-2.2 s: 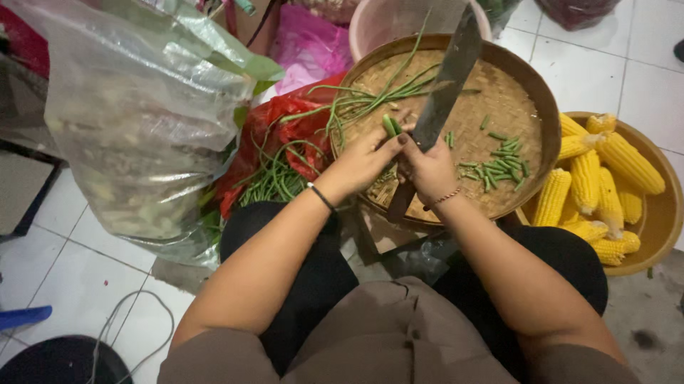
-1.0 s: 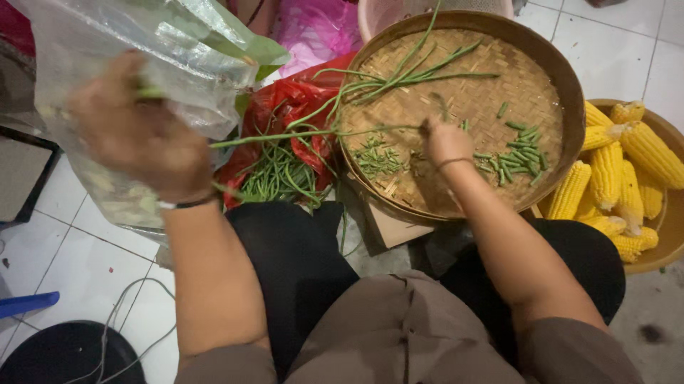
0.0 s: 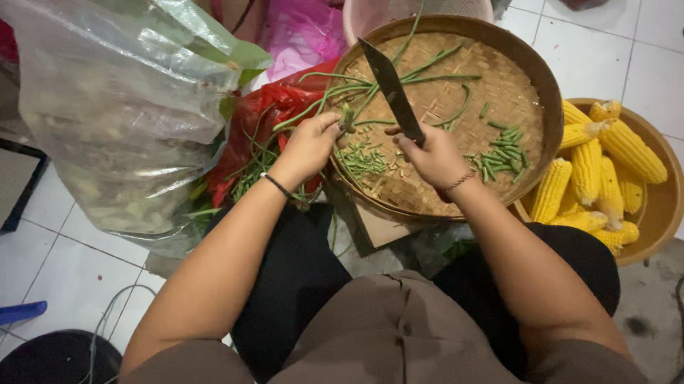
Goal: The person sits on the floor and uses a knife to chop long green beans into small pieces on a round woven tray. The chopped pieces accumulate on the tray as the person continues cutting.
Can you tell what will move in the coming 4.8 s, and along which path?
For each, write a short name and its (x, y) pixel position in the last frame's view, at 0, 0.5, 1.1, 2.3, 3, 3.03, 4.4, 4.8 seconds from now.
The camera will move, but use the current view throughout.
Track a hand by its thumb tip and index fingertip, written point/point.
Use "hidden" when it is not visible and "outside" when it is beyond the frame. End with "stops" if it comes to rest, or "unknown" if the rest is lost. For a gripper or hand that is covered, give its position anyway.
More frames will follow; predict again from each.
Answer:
large knife with wooden handle: (404, 113) (402, 118) (397, 121) (346, 135) (406, 122) (412, 120) (522, 133) (525, 146)
bunch of long green beans: (326, 133) (358, 156) (356, 160) (348, 172) (370, 157) (373, 156) (441, 210) (435, 211)
left hand: (342, 126)/(349, 129) (372, 153)/(377, 149) (367, 155)/(371, 157) (361, 163)/(359, 166) (384, 151)/(386, 151) (388, 152)/(391, 151) (503, 168)/(501, 172) (498, 171)/(500, 173)
right hand: (395, 139)/(388, 129) (383, 144)/(383, 138) (383, 145)/(380, 139) (365, 148)/(366, 156) (390, 147)/(389, 141) (396, 146)/(395, 140) (533, 153)/(525, 155) (511, 160)/(511, 157)

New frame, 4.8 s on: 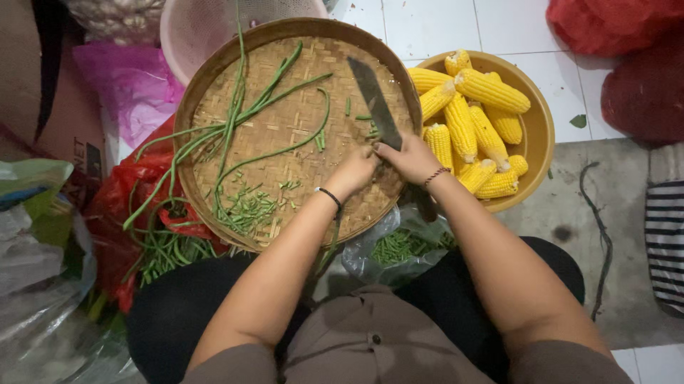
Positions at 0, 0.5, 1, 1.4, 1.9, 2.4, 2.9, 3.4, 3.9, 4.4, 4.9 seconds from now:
large knife with wooden handle: (387, 128) (373, 126) (368, 129) (387, 131) (392, 117) (366, 130) (386, 136) (384, 119) (370, 130) (387, 135) (380, 124)
bunch of long green beans: (338, 219) (349, 213) (359, 212) (359, 211) (354, 210) (361, 211) (364, 211) (351, 213) (354, 211) (353, 215) (348, 215)
left hand: (377, 158)/(381, 158) (372, 156)/(373, 162) (378, 161)/(384, 159) (373, 158)/(366, 132) (371, 158)/(378, 159) (375, 156)/(380, 161) (378, 165)/(365, 133) (369, 162)/(374, 166) (378, 162)/(380, 167) (381, 165)/(382, 170) (368, 163)/(372, 169)
right hand: (380, 147)/(381, 142) (388, 137)/(386, 145) (384, 143)/(382, 144) (377, 150)/(378, 147) (393, 133)/(392, 128) (382, 145)/(379, 139) (379, 154)/(380, 153) (390, 134)/(391, 136) (385, 144)/(378, 139) (378, 153)/(378, 151) (392, 138)/(386, 133)

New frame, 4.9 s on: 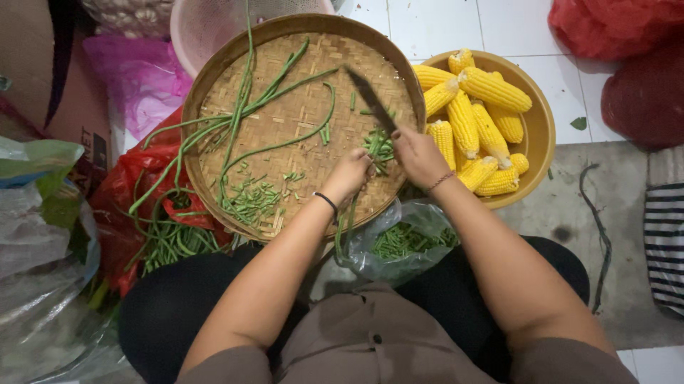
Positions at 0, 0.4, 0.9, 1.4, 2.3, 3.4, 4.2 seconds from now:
large knife with wooden handle: (384, 119) (370, 127) (390, 130) (376, 129) (389, 132) (372, 127) (387, 118)
bunch of long green beans: (348, 211) (350, 211) (353, 209) (349, 209) (352, 207) (358, 207) (361, 198)
left hand: (370, 159)/(374, 165) (375, 162)/(384, 160) (379, 162)/(383, 167) (372, 160)/(378, 162) (381, 161)/(384, 166) (382, 164)/(389, 165) (375, 161)/(382, 165)
right hand: (395, 134)/(389, 130) (388, 143)/(384, 138) (381, 149)/(380, 145) (390, 142)/(383, 131) (383, 149)/(381, 144) (388, 143)/(385, 140) (398, 135)/(393, 125)

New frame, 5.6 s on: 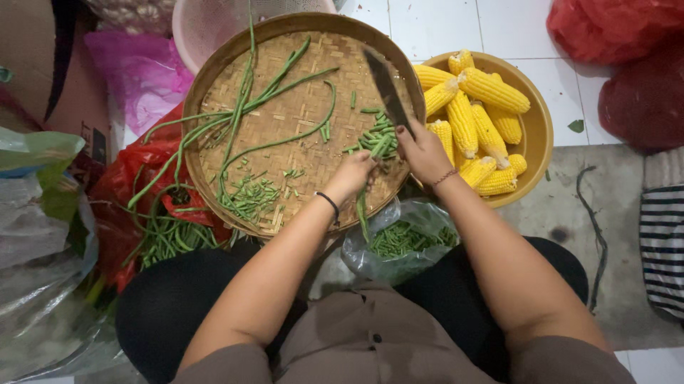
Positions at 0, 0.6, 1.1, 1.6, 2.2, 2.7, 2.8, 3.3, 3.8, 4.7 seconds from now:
large knife with wooden handle: (398, 115) (366, 135) (381, 137) (396, 117) (370, 130) (388, 131) (390, 129) (375, 129) (368, 133) (382, 121)
bunch of long green beans: (362, 194) (368, 199) (364, 198) (365, 187) (367, 192) (365, 192) (367, 188) (364, 185) (371, 189) (368, 171)
left hand: (376, 161)/(381, 166) (375, 160)/(383, 163) (377, 161)/(370, 139) (374, 159)/(380, 164) (379, 160)/(385, 163) (378, 157)/(379, 157) (378, 158)/(380, 157) (372, 159)/(378, 164) (380, 159)/(387, 167) (373, 160)/(379, 164)
right hand: (397, 133)/(395, 133) (383, 149)/(380, 143) (376, 151)/(376, 147) (392, 133)/(392, 133) (385, 144)/(382, 140) (379, 151)/(377, 148) (381, 148)/(381, 148) (390, 143)/(382, 138) (384, 147)/(382, 144) (393, 138)/(388, 130)

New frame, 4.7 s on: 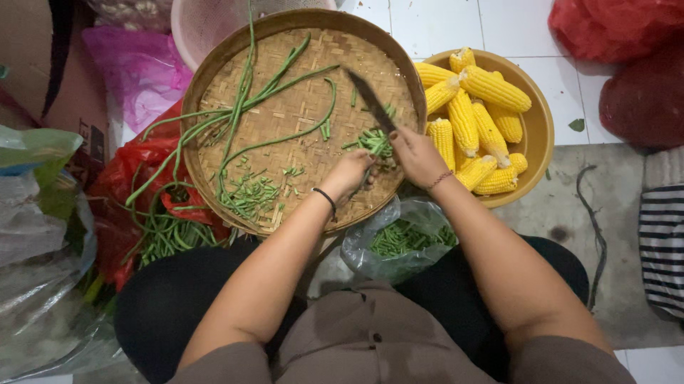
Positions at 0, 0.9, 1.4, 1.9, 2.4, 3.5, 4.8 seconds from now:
large knife with wooden handle: (383, 118) (391, 128) (402, 119) (370, 134) (371, 129) (393, 126) (349, 131)
bunch of long green beans: (369, 169) (374, 161) (375, 161) (369, 161) (377, 157) hidden hidden
left hand: (373, 157)/(379, 162) (379, 157)/(377, 147) (369, 167)/(375, 169) (369, 161)/(373, 164) (380, 164)/(383, 161) (355, 159)/(359, 147) (327, 185)/(324, 183)
right hand: (393, 135)/(389, 127) (382, 148)/(381, 140) (389, 141)/(390, 136) (385, 145)/(382, 148) (382, 141)/(379, 146) (382, 146)/(381, 141) (366, 144)/(366, 146)

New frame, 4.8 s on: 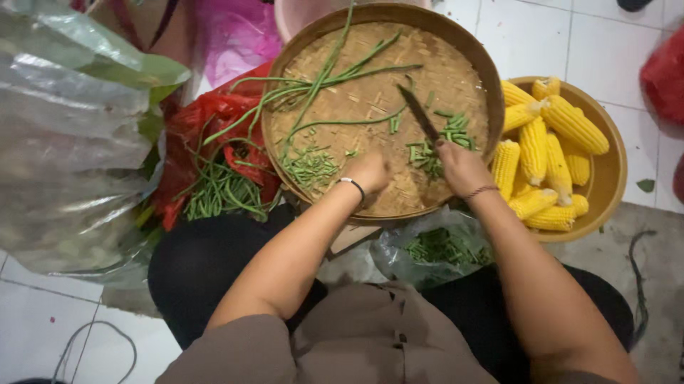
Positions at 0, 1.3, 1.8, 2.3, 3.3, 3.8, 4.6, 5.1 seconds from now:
large knife with wooden handle: (429, 129) (474, 154) (496, 145) (414, 123) (341, 168) (345, 167) (342, 174) (340, 167)
single curved long green bean: (347, 122) (365, 122) (351, 88) (384, 150) (321, 180) (314, 169) (317, 181) (315, 194)
left hand: (387, 177)/(384, 175) (369, 125)/(363, 114) (373, 82)/(372, 77) (366, 175)/(369, 161) (291, 135)/(302, 129) (281, 138)/(291, 134) (287, 150)/(294, 145) (300, 152)/(304, 139)
right hand: (443, 145)/(440, 148) (480, 172)/(480, 167) (492, 152)/(482, 169) (396, 125)/(387, 116) (329, 188)/(322, 193) (329, 190)/(331, 195) (323, 196)/(330, 204) (328, 186)/(324, 172)

